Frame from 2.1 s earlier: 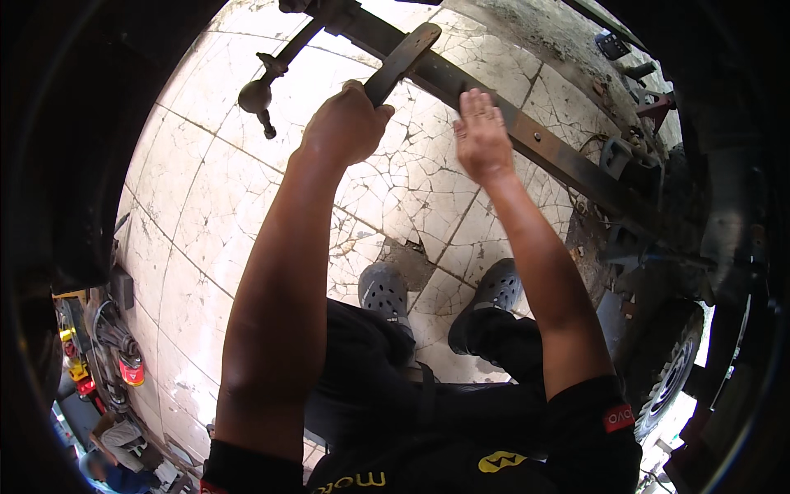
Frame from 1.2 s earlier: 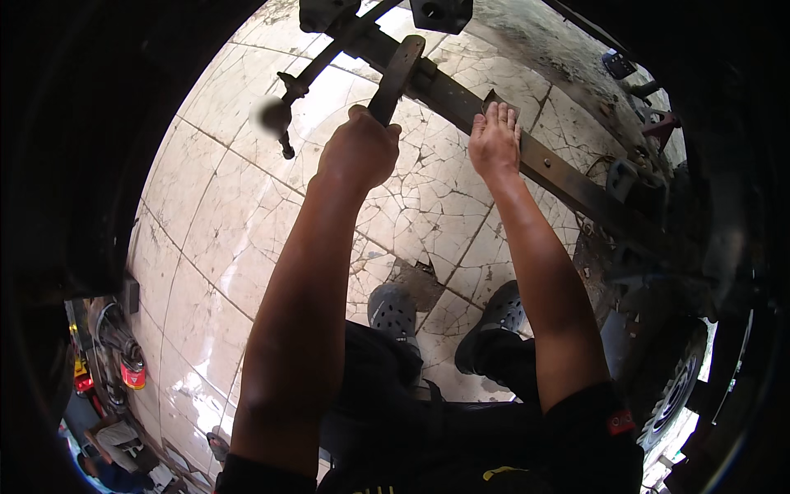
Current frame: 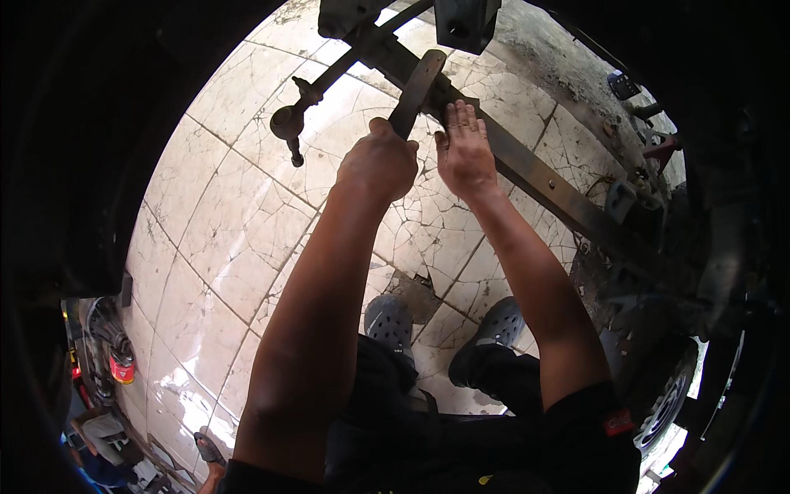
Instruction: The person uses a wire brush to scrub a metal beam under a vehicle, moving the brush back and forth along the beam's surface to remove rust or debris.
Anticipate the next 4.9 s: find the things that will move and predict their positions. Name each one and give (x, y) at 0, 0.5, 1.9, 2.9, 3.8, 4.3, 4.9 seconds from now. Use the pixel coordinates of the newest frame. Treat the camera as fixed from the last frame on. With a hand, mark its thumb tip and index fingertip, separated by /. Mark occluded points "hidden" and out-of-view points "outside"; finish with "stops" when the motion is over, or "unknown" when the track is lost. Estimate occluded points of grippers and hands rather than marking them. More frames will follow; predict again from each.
piece of sandpaper: (463, 109) (477, 98) (466, 92) (473, 91) (480, 105) (473, 113) (480, 113)
right hand: (445, 127)/(460, 103) (461, 103)/(476, 90) (457, 107)/(468, 89) (461, 104)/(474, 89) (461, 122)/(477, 103) (455, 136)/(470, 112) (464, 138)/(476, 111)

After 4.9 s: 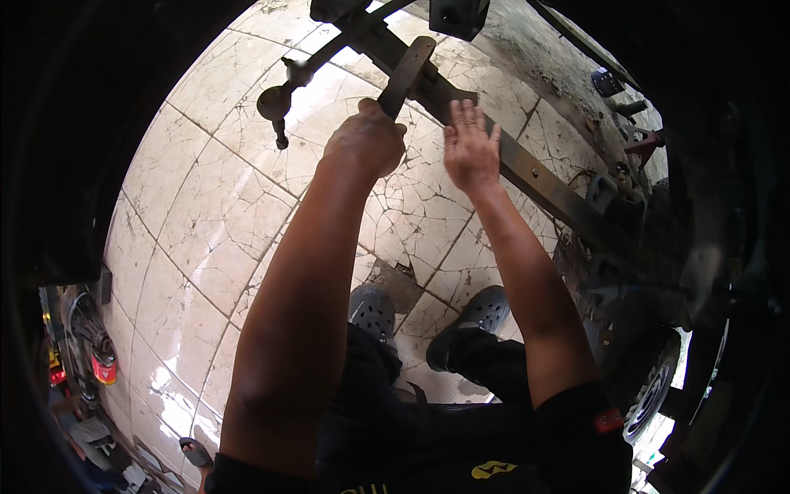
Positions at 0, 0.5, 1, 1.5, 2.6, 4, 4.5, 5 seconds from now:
piece of sandpaper: (464, 103) (474, 121) (474, 120) (510, 131) (516, 138) (495, 138) (514, 143) (506, 139)
right hand: (447, 127)/(460, 101) (459, 141)/(472, 118) (454, 146)/(465, 117) (482, 141)/(498, 124) (484, 150)/(500, 131) (482, 160)/(498, 139) (490, 159)/(504, 140) (488, 157)/(502, 137)

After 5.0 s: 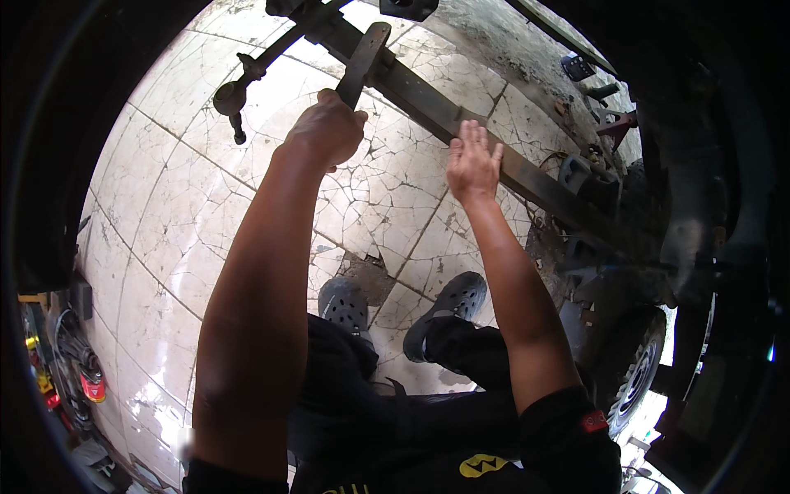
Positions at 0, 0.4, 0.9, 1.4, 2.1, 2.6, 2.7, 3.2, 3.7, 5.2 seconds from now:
wooden-handled wire brush: (358, 70) (359, 70) (363, 71) (364, 70) (362, 69) (363, 69) (364, 69) (347, 56) (330, 62) (334, 58)
piece of sandpaper: (472, 122) (470, 127) (490, 125) (476, 123) (438, 102) (440, 96) (436, 94) (440, 91) (387, 61) (400, 55)
left hand: (363, 113)/(327, 109) (364, 113)/(323, 105) (366, 113)/(328, 110) (366, 112)/(330, 111) (363, 111)/(330, 110) (367, 114)/(332, 111) (365, 114)/(330, 111) (347, 98)/(315, 99) (332, 101)/(303, 104) (334, 97)/(304, 101)
right hand: (454, 141)/(468, 121) (454, 148)/(468, 127) (465, 141)/(482, 126) (446, 144)/(465, 123) (413, 137)/(428, 109) (415, 122)/(431, 97) (409, 122)/(424, 96) (419, 109)/(437, 91) (385, 65)/(400, 54) (376, 67)/(392, 48)

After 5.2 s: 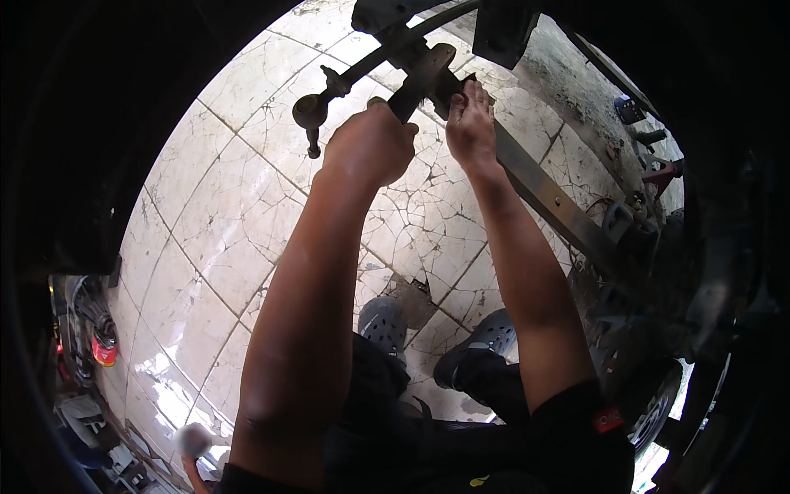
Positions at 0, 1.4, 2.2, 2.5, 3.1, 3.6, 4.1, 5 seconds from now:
wooden-handled wire brush: (415, 88) (420, 88) (454, 119) (452, 116) (438, 126) (440, 116) (438, 111) (465, 138)
piece of sandpaper: (473, 90) (526, 162) (540, 174) (530, 174) (534, 174) (537, 173) (594, 200) (612, 253)
left hand: (413, 129)/(380, 126) (419, 132)/(387, 128) (441, 164)/(418, 154) (430, 154)/(411, 143) (415, 170)/(390, 159) (416, 159)/(390, 147) (417, 155)/(392, 143) (445, 179)/(422, 162)
right hand: (449, 100)/(465, 81) (505, 169)/(524, 154) (522, 186)/(537, 169) (513, 188)/(527, 169) unknown

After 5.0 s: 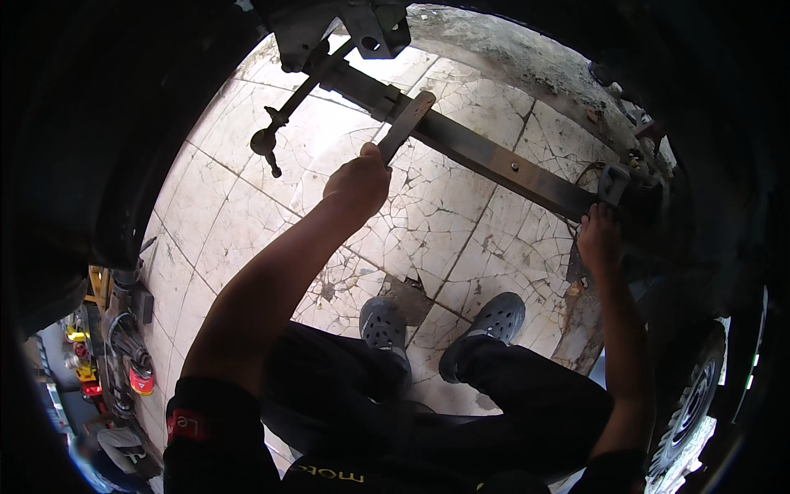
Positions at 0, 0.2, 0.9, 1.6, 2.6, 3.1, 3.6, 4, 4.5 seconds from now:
wooden-handled wire brush: (400, 132) (401, 101) (448, 144) (473, 158) (482, 181) (490, 184) (373, 122) (372, 161) (405, 143)
piece of sandpaper: (600, 211) (595, 210) (597, 212) (594, 211) (592, 208) (593, 208) (591, 200) (585, 194) (564, 194)
left hand: (390, 172)/(368, 163) (398, 137)/(377, 133) (427, 176)/(414, 172) (461, 189)/(442, 185) (463, 216)/(443, 210) (480, 222)/(459, 216) (371, 160)/(340, 163) (368, 200)/(342, 210) (403, 174)/(372, 177)
right hand: (585, 220)/(595, 207) (581, 218)/(591, 207) (581, 217)/(593, 205) (581, 216)/(592, 205) (576, 213)/(590, 204) (576, 214)/(590, 205) (572, 208)/(588, 193) (562, 210)/(572, 189) (547, 217)/(558, 189)

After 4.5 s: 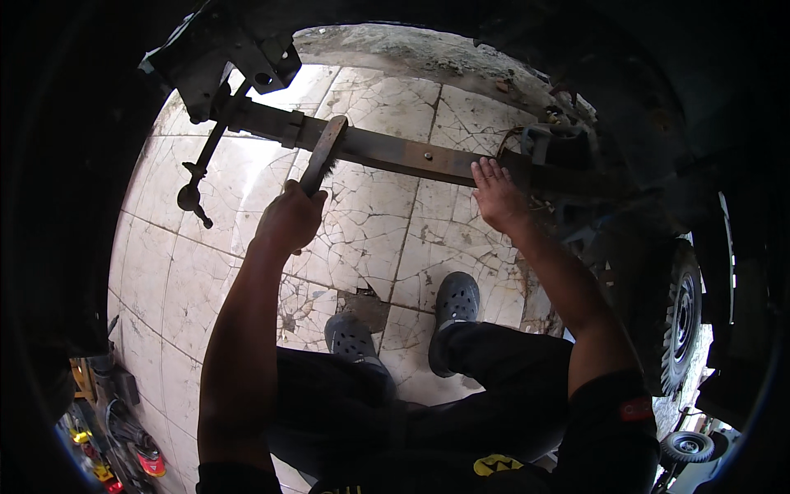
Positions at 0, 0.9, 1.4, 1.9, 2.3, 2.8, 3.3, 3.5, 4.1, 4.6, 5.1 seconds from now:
piece of sandpaper: (486, 167) (475, 163) (477, 155) (460, 161) (441, 160) (519, 159) (476, 170) (521, 162) (520, 163) (487, 174) (467, 153)
right hand: (475, 193)/(479, 163) (455, 179)/(465, 159) (460, 172)/(465, 151) (441, 177)/(449, 155) (431, 185)/(435, 161) (498, 171)/(504, 152) (475, 196)/(479, 173) (504, 176)/(512, 159) (501, 184)/(506, 162) (474, 195)/(480, 173) (461, 179)/(461, 156)

